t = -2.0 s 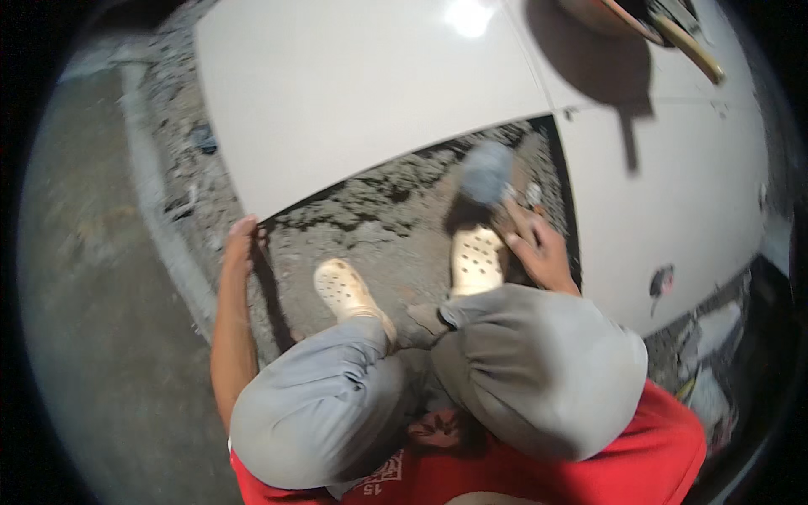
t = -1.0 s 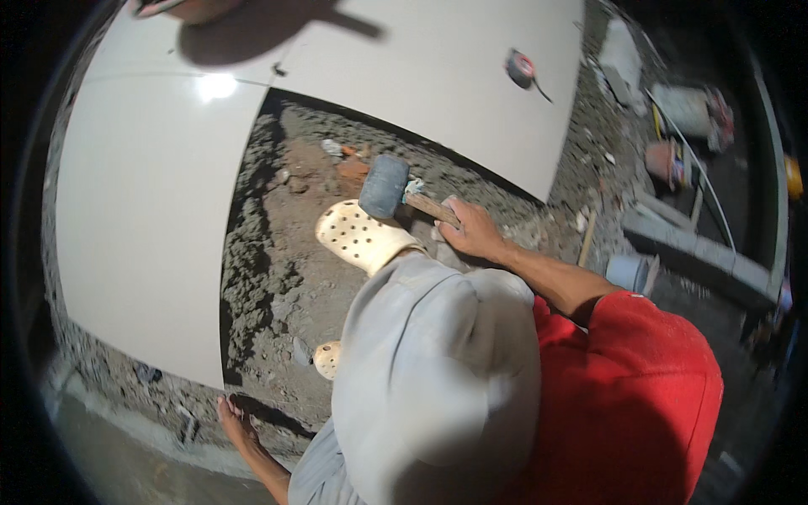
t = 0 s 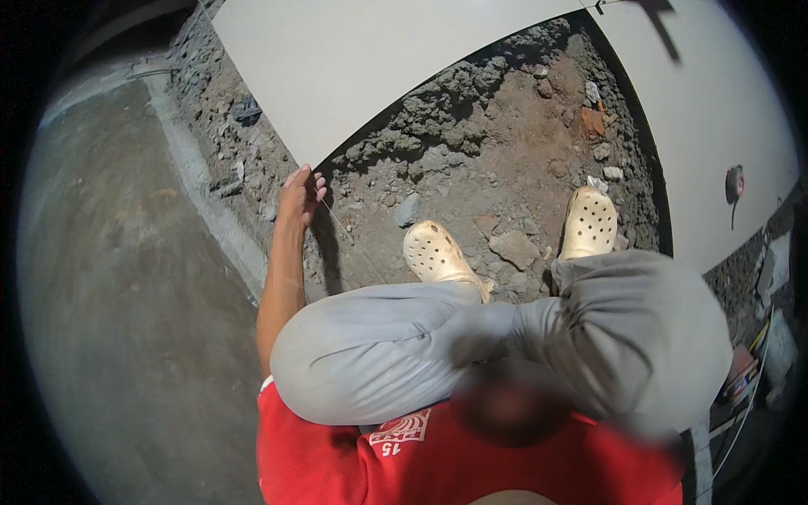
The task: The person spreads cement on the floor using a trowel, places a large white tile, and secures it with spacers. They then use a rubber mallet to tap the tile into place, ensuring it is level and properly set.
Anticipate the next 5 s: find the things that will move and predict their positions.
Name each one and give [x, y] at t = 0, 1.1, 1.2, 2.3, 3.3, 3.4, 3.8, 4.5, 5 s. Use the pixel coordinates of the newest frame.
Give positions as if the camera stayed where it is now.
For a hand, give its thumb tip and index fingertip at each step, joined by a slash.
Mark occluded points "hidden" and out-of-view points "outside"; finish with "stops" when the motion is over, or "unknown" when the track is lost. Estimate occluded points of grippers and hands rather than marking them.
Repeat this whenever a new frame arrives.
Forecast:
pointed trowel with wooden handle: hidden hidden hidden hidden [694, 31] [700, 50] [555, 86] [504, 83] [515, 115]
left hand: [304, 166]/[309, 168] [362, 110]/[343, 73] [368, 109]/[348, 73] [375, 128]/[357, 78] [365, 117]/[358, 71] [364, 114]/[358, 71] [342, 130]/[334, 108] [288, 181]/[285, 172] [292, 179]/[289, 170]

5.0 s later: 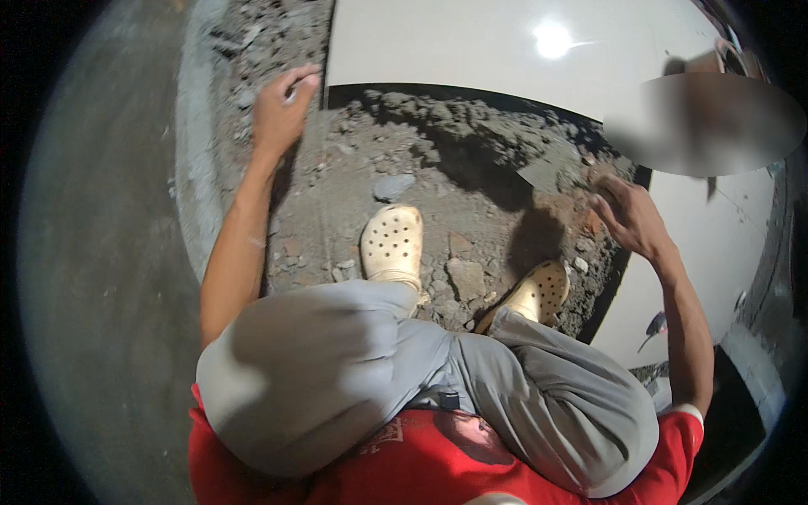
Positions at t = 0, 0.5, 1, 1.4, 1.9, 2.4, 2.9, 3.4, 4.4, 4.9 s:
pointed trowel with wooden handle: [559, 178] [464, 218] [516, 171] [522, 192] [503, 155] [511, 164] [414, 135] [430, 166] [460, 127] [434, 99]
left hand: [314, 77]/[313, 67] [290, 90]/[297, 83] [297, 92]/[302, 87] [285, 90]/[288, 84] [295, 91]/[298, 85] [293, 102]/[296, 96] [290, 102]/[297, 98] [322, 80]/[325, 75] [340, 67]/[344, 72] [344, 61]/[346, 71]
right hand: [594, 201]/[596, 186] [556, 209]/[544, 200] [581, 191]/[586, 181] [578, 209]/[582, 197] [543, 172]/[547, 156] [549, 179]/[557, 165] [470, 131]/[490, 143] [502, 184]/[510, 165] [505, 163]/[523, 150] [471, 142]/[484, 132]

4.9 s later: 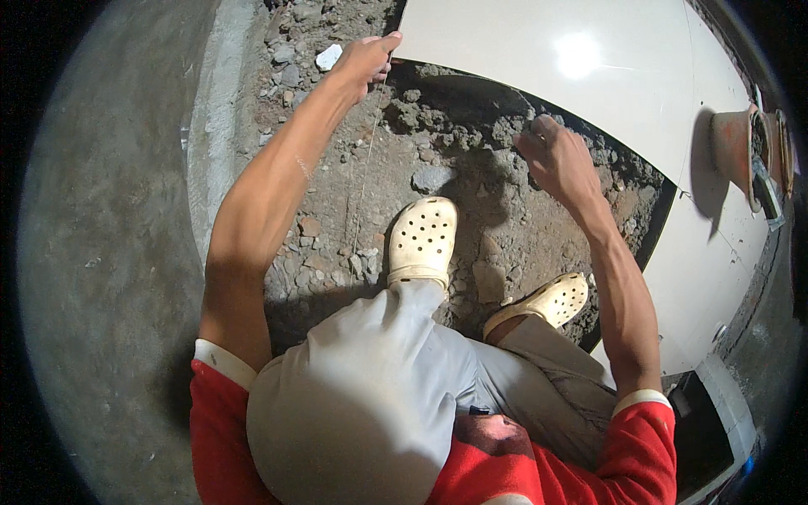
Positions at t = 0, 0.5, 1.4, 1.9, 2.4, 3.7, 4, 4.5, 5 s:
pointed trowel with wooden handle: [495, 98] [524, 112] [470, 120] [464, 92] [531, 109] [609, 168] [618, 163] [623, 181] [602, 147]
left hand: [403, 36]/[397, 47] [399, 33]/[396, 48] [392, 40]/[393, 47] [388, 44]/[388, 43] [376, 54]/[379, 50] [382, 36]/[382, 34] [390, 36]/[388, 33] [365, 25]/[364, 22] [359, 30]/[359, 27]
right hand: [524, 149]/[536, 142] [550, 163]/[569, 175] [506, 163]/[516, 169] [479, 135]/[494, 143] [554, 163]/[562, 163] [622, 205]/[629, 198] [630, 193]/[638, 202] [637, 223]/[643, 218] [615, 181]/[621, 193]

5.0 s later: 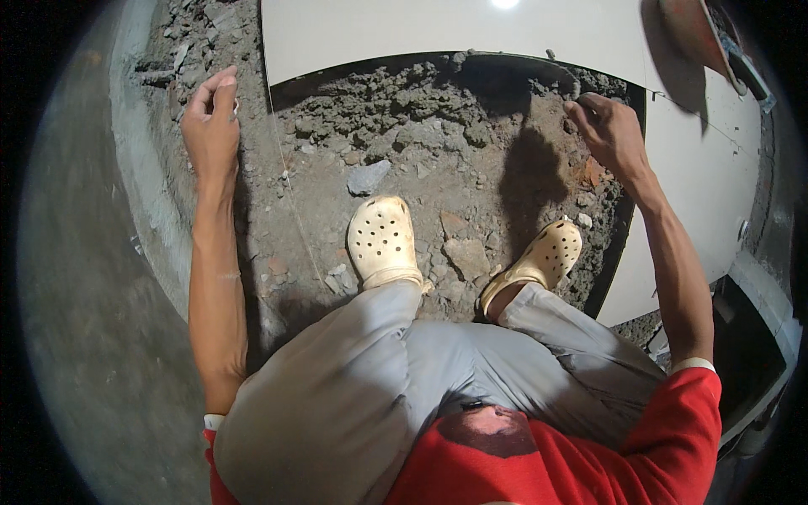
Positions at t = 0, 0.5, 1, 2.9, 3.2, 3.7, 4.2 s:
pointed trowel with wooden handle: [540, 73] [509, 89] [522, 73] [631, 123] [645, 127] [644, 167] [588, 98]
left hand: [230, 79]/[233, 73] [225, 66]/[229, 56] [219, 76]/[224, 68] [204, 66]/[212, 59] [206, 62]/[213, 54] [210, 56]/[217, 48] [242, 17]/[250, 10]
right hand: [568, 106]/[582, 116] [544, 124]/[557, 121] [549, 108]/[569, 119] [641, 163]/[650, 172] [649, 160]/[658, 176] [659, 193]/[643, 206] [589, 107]/[580, 113]

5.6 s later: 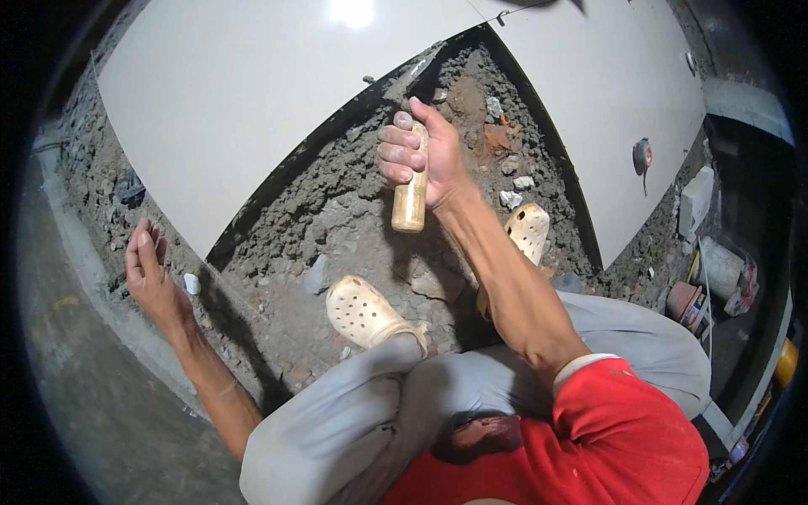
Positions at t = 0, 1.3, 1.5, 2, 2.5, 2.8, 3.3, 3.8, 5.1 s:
pointed trowel with wooden handle: [409, 93] [484, 88] [475, 66] [459, 88] [481, 88] [502, 62] [473, 60] [425, 57] [511, 26]
left hand: [140, 234]/[144, 220] [136, 235]/[141, 221] [138, 244]/[142, 232] [142, 242]/[147, 229] [152, 222]/[158, 211] [160, 214]/[166, 203] [156, 231]/[162, 220] [152, 253]/[156, 240] [146, 283]/[147, 269]
right hand: [416, 97]/[416, 123] [495, 106]/[498, 128] [486, 79]/[491, 96] [465, 101]/[464, 124] [488, 125]/[477, 143] [527, 104]/[541, 102] [521, 91]/[533, 78] [475, 70]/[485, 53] [541, 51]/[547, 39]

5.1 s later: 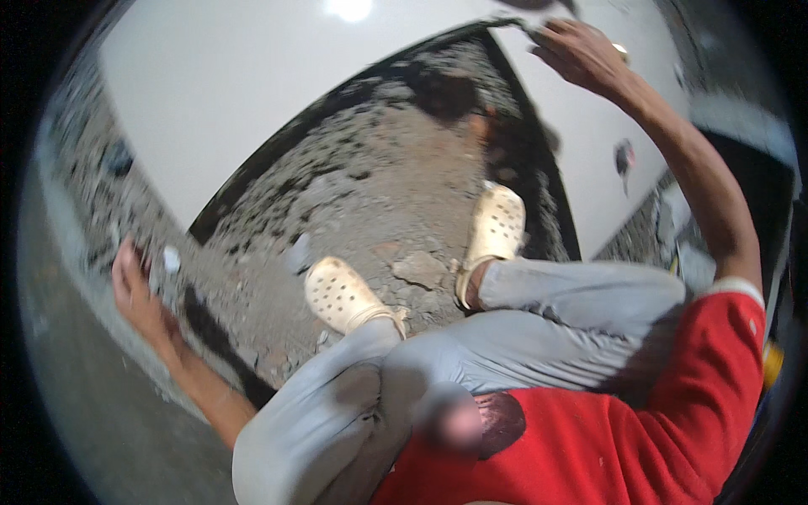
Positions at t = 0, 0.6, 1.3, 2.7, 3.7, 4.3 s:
pointed trowel with wooden handle: [508, 24] [645, 269] [598, 290] [573, 279] [604, 259] [586, 270]
left hand: [126, 252]/[128, 238] [112, 177]/[116, 167] outside outside/[254, 1] [205, 23]/[199, 25] [222, 18]/[215, 20]
right hand: [534, 49]/[540, 39] [648, 274]/[643, 282] [587, 298]/[583, 308] [571, 281]/[561, 286] [600, 262]/[590, 269] [592, 265]/[582, 267]

